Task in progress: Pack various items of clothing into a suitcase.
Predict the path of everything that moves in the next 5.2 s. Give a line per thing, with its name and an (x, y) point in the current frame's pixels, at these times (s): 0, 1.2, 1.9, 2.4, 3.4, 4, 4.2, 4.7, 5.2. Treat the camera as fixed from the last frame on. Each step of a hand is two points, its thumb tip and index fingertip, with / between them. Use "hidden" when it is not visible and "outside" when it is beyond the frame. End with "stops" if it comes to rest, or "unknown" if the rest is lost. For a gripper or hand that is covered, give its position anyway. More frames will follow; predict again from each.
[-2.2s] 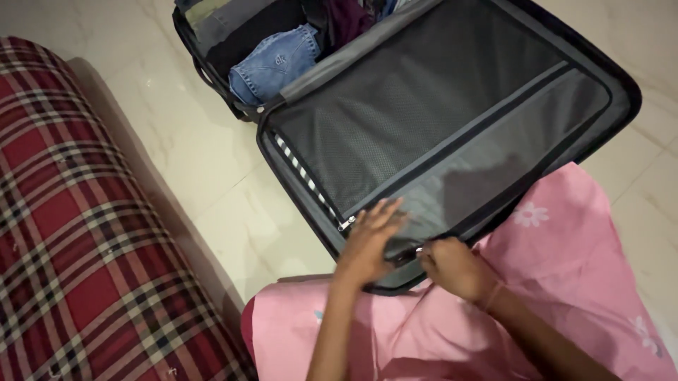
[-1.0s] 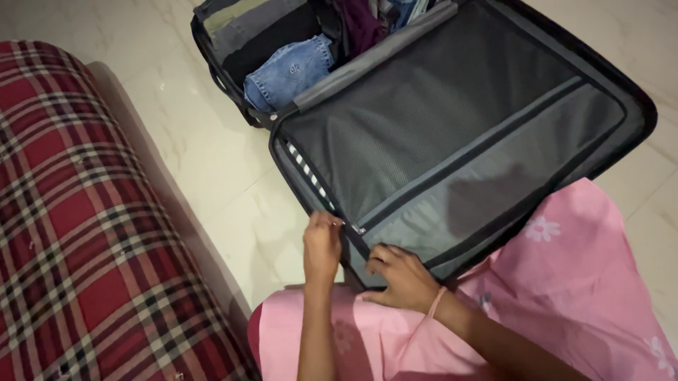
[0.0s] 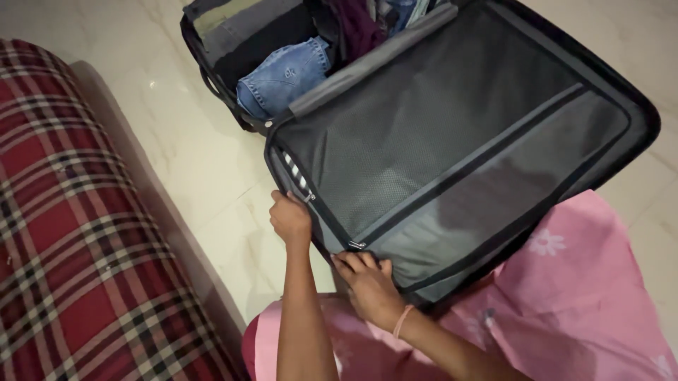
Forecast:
open black suitcase: (413, 106) (412, 102) (397, 103) (385, 94) (430, 116) (505, 114) (532, 102) (666, 92) (666, 92)
left hand: (289, 192)/(283, 199) (300, 166)/(283, 134) (277, 147)/(277, 139) (278, 153)/(276, 148) (383, 215)/(356, 204) (473, 214)/(437, 216) (498, 207)/(459, 210) (489, 202)/(465, 183) (487, 207)/(471, 198)
right hand: (354, 288)/(335, 255) (354, 253)/(339, 228) (360, 254)/(338, 229) (373, 253)/(355, 233) (492, 244)/(468, 224) (522, 183)/(521, 178) (531, 165)/(527, 161) (557, 175)/(560, 168) (562, 170)/(562, 166)

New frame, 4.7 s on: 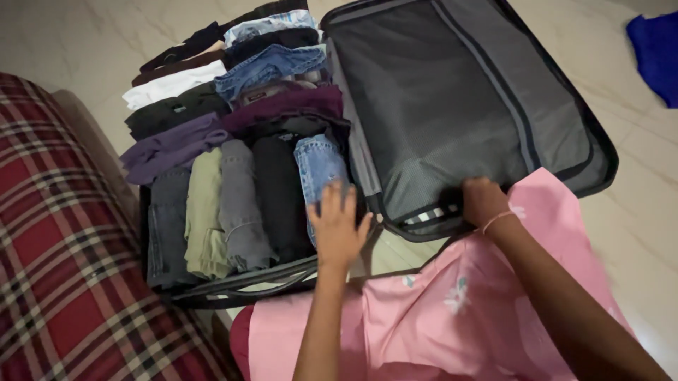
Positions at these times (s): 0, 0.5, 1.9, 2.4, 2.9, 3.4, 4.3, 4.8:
open black suitcase: (355, 132) (355, 132) (355, 132) (355, 132) (355, 132) (337, 128) (254, 149) (228, 174)
left hand: (371, 213)/(352, 192) (368, 217)/(355, 208) (359, 212)/(348, 207) (360, 212)/(350, 207) (356, 213)/(346, 209) (345, 225)/(321, 212) (259, 310)/(225, 295) (275, 310)/(263, 308)
right hand: (464, 198)/(468, 192) (471, 195)/(474, 190) (398, 220)/(402, 220) (393, 220)/(398, 219) (380, 219)/(386, 217) (366, 212)/(376, 208) (392, 144)/(399, 142) (232, 279)/(231, 269)

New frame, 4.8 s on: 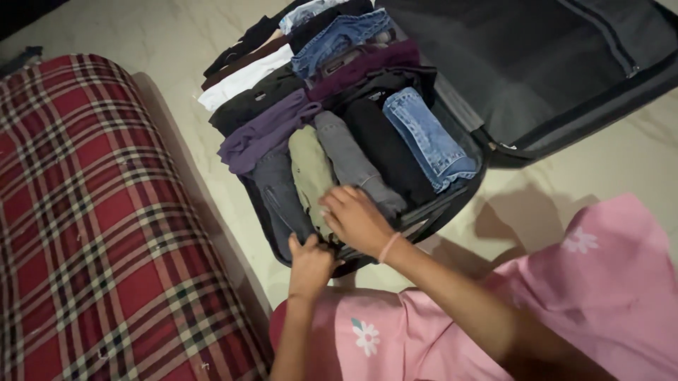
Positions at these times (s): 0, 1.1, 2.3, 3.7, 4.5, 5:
open black suitcase: (403, 90) (428, 100) (431, 114) (444, 116) (447, 124) (454, 129)
left hand: (342, 261)/(330, 256) (271, 152)/(257, 151) (305, 186)/(287, 182) (309, 101)/(265, 103) (297, 132)/(275, 131) (311, 154)/(285, 155)
right hand: (325, 214)/(326, 205) (460, 153)/(495, 129) (520, 156)/(551, 146) (424, 163)/(440, 138) (448, 161)/(447, 145) (469, 170)/(465, 152)

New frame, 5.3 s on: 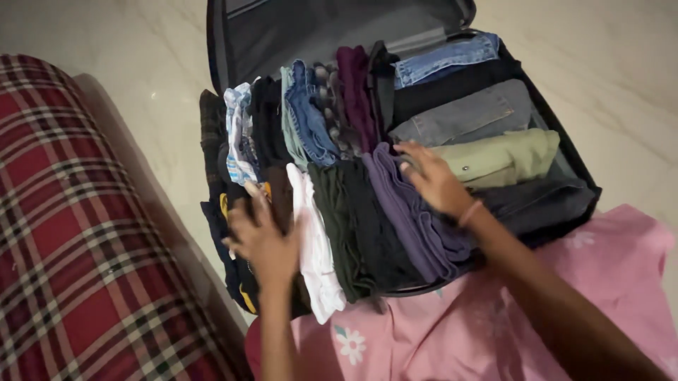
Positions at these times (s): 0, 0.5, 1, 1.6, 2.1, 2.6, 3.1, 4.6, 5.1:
black buckle strap: hidden hidden hidden hidden hidden hidden (233, 216) (167, 187) (320, 164)
left hand: (301, 213)/(252, 194) (346, 212)/(303, 181) (385, 196)/(361, 166) (223, 207)/(211, 213) (234, 197)/(253, 196) (240, 191)/(229, 172) (261, 189)/(246, 181) (187, 179)/(168, 187) (366, 151)/(327, 132)
right hand: (404, 173)/(396, 149) (369, 226)/(377, 180) (391, 188)/(394, 157) (306, 206)/(305, 179) (311, 209)/(308, 179) (311, 210)/(306, 181) (315, 210)/(310, 182) (319, 209)/(316, 179) (370, 185)/(363, 168)

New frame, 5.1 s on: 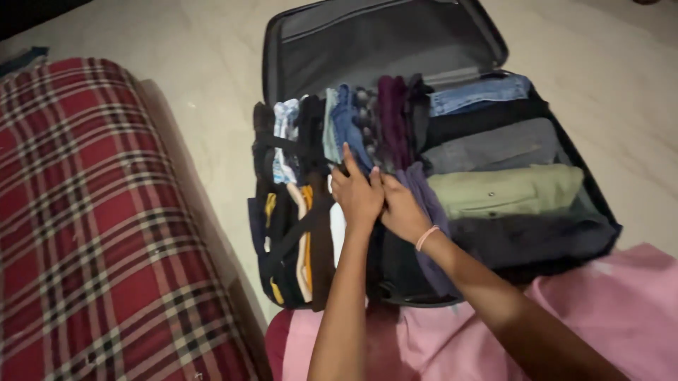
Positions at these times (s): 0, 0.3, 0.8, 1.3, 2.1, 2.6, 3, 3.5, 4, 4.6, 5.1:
black buckle strap: (334, 178) (333, 176) (329, 171) (329, 170) (327, 168) (328, 170) (328, 171) (330, 174) (331, 173) (330, 174) (312, 163)
black buckle strap: hidden hidden hidden hidden hidden hidden (611, 67) (480, 150) (477, 154) (464, 149) (465, 158)
left hand: (376, 170)/(343, 150) (395, 164)/(367, 157) (395, 173)/(362, 155) (396, 176)/(364, 157) (391, 175)/(361, 156) (392, 176)/(363, 158) (392, 175)/(363, 157) (394, 177)/(363, 159) (395, 176)/(365, 159) (381, 175)/(348, 165) (317, 180)/(308, 147)
right hand: (376, 200)/(371, 184) (399, 179)/(397, 165) (565, 139)/(567, 136) (565, 145)/(541, 156) (545, 195)/(535, 201) (561, 177)/(560, 174) (595, 105)/(584, 74) (463, 171)/(487, 135) (467, 159)/(483, 150) (462, 155)/(455, 140) (463, 172)/(458, 154)

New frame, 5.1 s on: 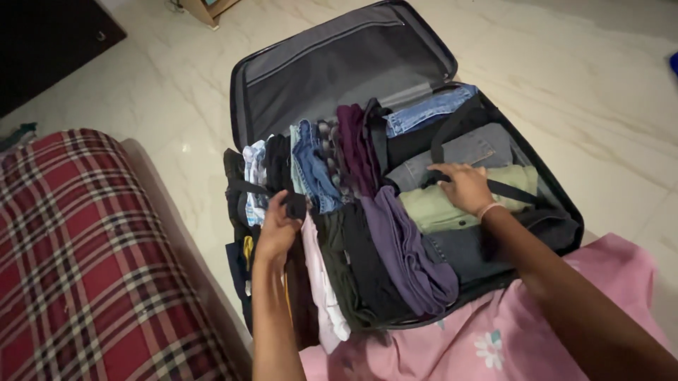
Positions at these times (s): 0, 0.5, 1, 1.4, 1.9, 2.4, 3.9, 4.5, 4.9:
black buckle strap: (288, 204) (282, 214) (260, 202) (271, 218) (276, 200) (253, 205) (300, 205) (293, 180) (305, 189)
left hand: (296, 220)/(282, 189) (302, 222)/(285, 203) (276, 223)/(277, 201) (278, 229)/(281, 213) (290, 206)/(276, 197) (283, 207)/(271, 196) (301, 212)/(309, 195) (301, 182)/(290, 175) (310, 190)/(305, 185)
right hand: (440, 186)/(431, 169) (438, 184)/(436, 175) (438, 184)/(436, 176) (440, 185)/(436, 178) (439, 185)/(437, 178) (438, 184)/(437, 176) (435, 184)/(437, 176) (433, 186)/(436, 178) (423, 181)/(422, 171)

